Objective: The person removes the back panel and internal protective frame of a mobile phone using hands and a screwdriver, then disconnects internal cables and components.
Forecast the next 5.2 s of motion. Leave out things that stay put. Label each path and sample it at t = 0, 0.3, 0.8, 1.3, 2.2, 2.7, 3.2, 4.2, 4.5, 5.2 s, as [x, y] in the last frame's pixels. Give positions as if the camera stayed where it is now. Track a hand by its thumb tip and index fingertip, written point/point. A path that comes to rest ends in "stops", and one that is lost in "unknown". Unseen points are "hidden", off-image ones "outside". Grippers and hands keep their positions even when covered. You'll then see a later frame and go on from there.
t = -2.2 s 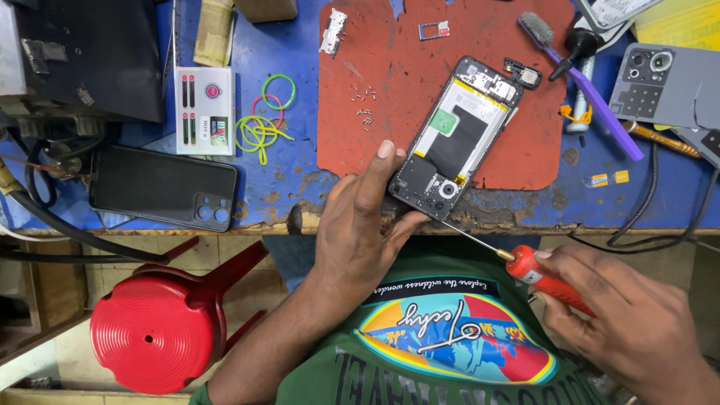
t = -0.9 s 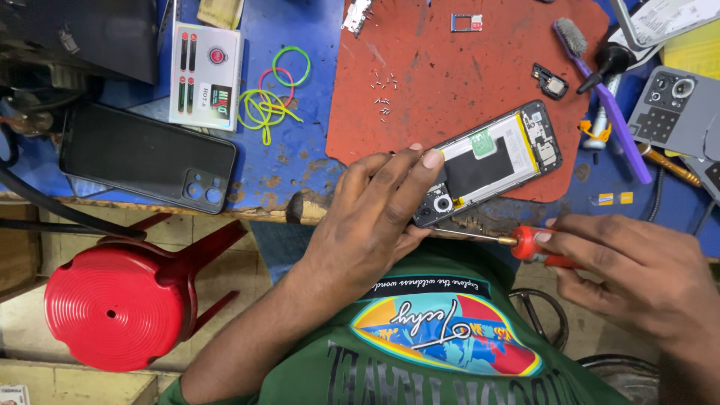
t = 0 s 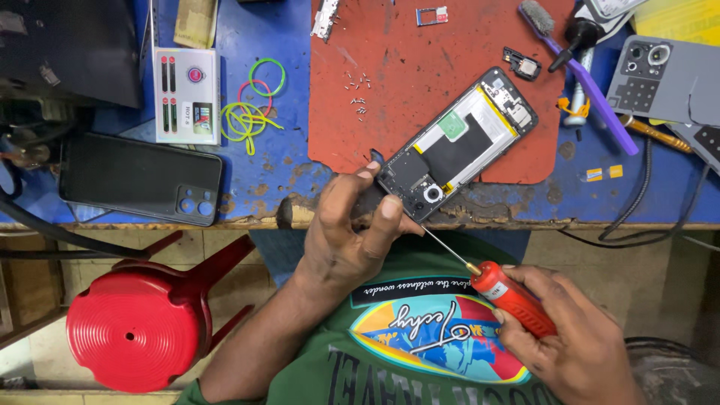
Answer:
opened smartphone with exposed battery: [457, 145] [455, 146] [455, 144] [458, 144] [453, 144] [420, 166] [416, 164] stops
red electric rotary tool with metal shaft: [504, 295] [500, 294] [511, 287] [502, 278] [539, 251] [588, 243] [588, 238] [563, 242] [553, 248] [512, 251]
left hand: [416, 217]/[398, 207] [421, 220]/[392, 211] [419, 228]/[380, 184] [420, 219]/[378, 176] [435, 232]/[387, 170] [375, 220]/[355, 137] [369, 213]/[355, 139] [369, 216]/[351, 139] stops
right hand: [500, 317]/[516, 270] [493, 315]/[513, 266] [504, 304]/[525, 263] [494, 295]/[515, 255] [527, 268]/[563, 226] [580, 257]/[608, 222] [577, 249]/[603, 217] [557, 256]/[578, 224] [544, 259]/[563, 226] [509, 266]/[524, 233]

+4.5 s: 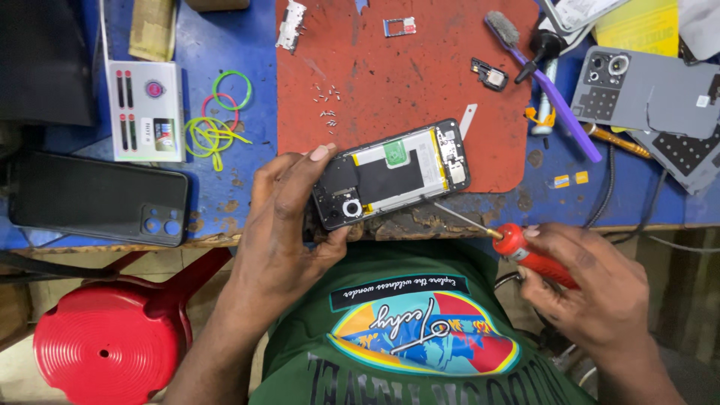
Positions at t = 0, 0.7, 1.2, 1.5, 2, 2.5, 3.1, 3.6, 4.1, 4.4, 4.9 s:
opened smartphone with exposed battery: [389, 174] [386, 176] [384, 176] [384, 176] [385, 177] [407, 187] [414, 191] [412, 192] [415, 193] stops
red electric rotary tool with metal shaft: [529, 252] [490, 256] [480, 257] [475, 257] [480, 258] [533, 220] [531, 221] [531, 227] [545, 254] [553, 258] [538, 238]
left hand: [346, 227]/[321, 152] [345, 226]/[317, 155] [346, 222]/[313, 156] [347, 221]/[315, 158] [347, 223]/[317, 155] [373, 247]/[340, 187] [385, 254]/[351, 196] [387, 255]/[350, 199] [390, 256]/[354, 201] stops
right hand: [520, 262]/[537, 231] [487, 271]/[500, 239] [476, 272]/[485, 238] [475, 270]/[480, 238] [481, 271]/[488, 238] [525, 240]/[553, 202] [522, 240]/[547, 201] [527, 248]/[552, 205] [535, 275]/[563, 236] [545, 278]/[577, 240] [532, 255]/[562, 220]

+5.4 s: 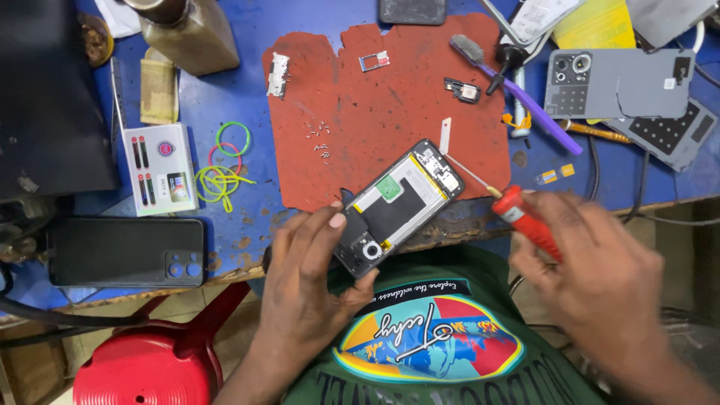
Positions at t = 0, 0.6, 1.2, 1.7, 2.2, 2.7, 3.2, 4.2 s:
opened smartphone with exposed battery: [395, 208] [361, 202] [350, 207] [364, 204] [384, 201] [392, 193] [355, 204] [351, 210]
red electric rotary tool with metal shaft: [522, 217] [489, 142] [413, 160] [710, 96] [698, 83] stops
gold precision screwdriver: [597, 133] [597, 133] [597, 133] [597, 133] [597, 133] [616, 150] [503, 156] [430, 163]
left hand: [370, 269]/[335, 218] [336, 256]/[294, 193] [340, 251]/[290, 189] [340, 258]/[288, 197] [347, 250]/[309, 187] [349, 244]/[316, 174] [315, 253]/[272, 181] [319, 262]/[273, 190]
right hand: [524, 236]/[538, 194] [508, 162]/[478, 133] [429, 178]/[401, 155] [665, 127]/[699, 93] [674, 105]/outside [612, 158]/[623, 148] [490, 163]/[529, 124] [412, 154]/[392, 153]

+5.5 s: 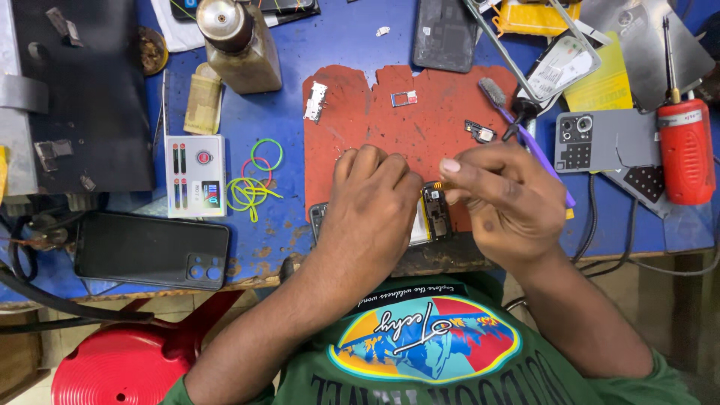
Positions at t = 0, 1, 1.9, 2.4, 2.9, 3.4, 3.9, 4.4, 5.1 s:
gold precision screwdriver: [461, 183] hidden hidden [471, 175] [476, 182] [481, 189] [482, 178] stops
left hand: [409, 201]/[413, 192] [413, 208]/[424, 195] [412, 211]/[425, 197] [414, 209]/[424, 196] [418, 206]/[426, 193] [424, 200]/[432, 188] [423, 203]/[426, 194] stops
right hand: [465, 180]/[451, 161] [460, 189]/[461, 178] [464, 178]/[448, 175] [467, 168]/[459, 161] [472, 173]/[460, 159] [491, 183]/[493, 164] [485, 169]/[490, 150] [480, 171]/[487, 151] [468, 179]/[460, 168]

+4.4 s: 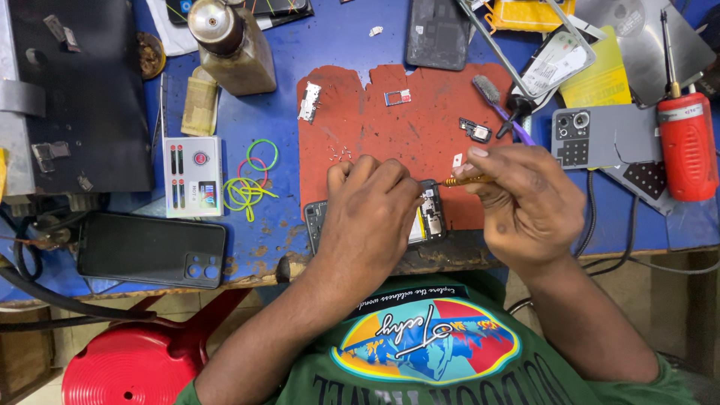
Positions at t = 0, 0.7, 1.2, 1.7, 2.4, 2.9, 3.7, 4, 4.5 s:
gold precision screwdriver: [472, 180] [472, 183] [472, 185] [462, 193] [452, 200] [453, 199] [455, 198] [461, 199] [468, 194]
right hand: [471, 170]/[475, 151] [459, 179]/[447, 168] [478, 180]/[473, 163] [465, 189]/[462, 169] [449, 203]/[439, 205] [442, 201]/[430, 194] [453, 201]/[439, 186] [477, 199]/[456, 184] [477, 189]/[468, 171]

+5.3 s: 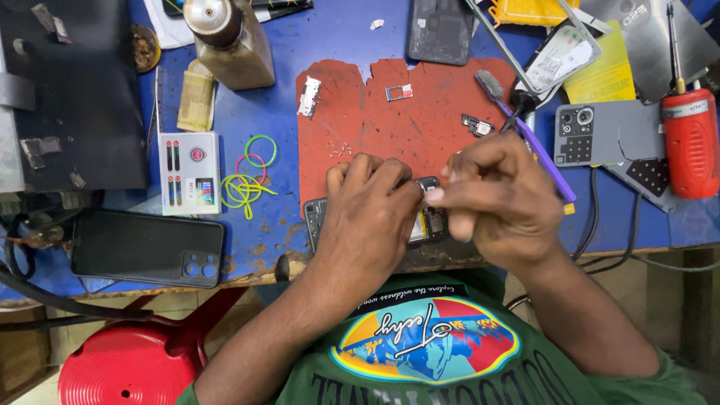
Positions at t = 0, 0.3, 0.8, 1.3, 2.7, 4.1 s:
gold precision screwdriver: hidden hidden [465, 191] [470, 196] hidden [473, 206]
right hand: [452, 209]/[440, 194] [461, 196]/[445, 185] [470, 195]/[455, 178] [487, 198]/[468, 177] [460, 202]/[448, 192] [478, 196]/[484, 184]

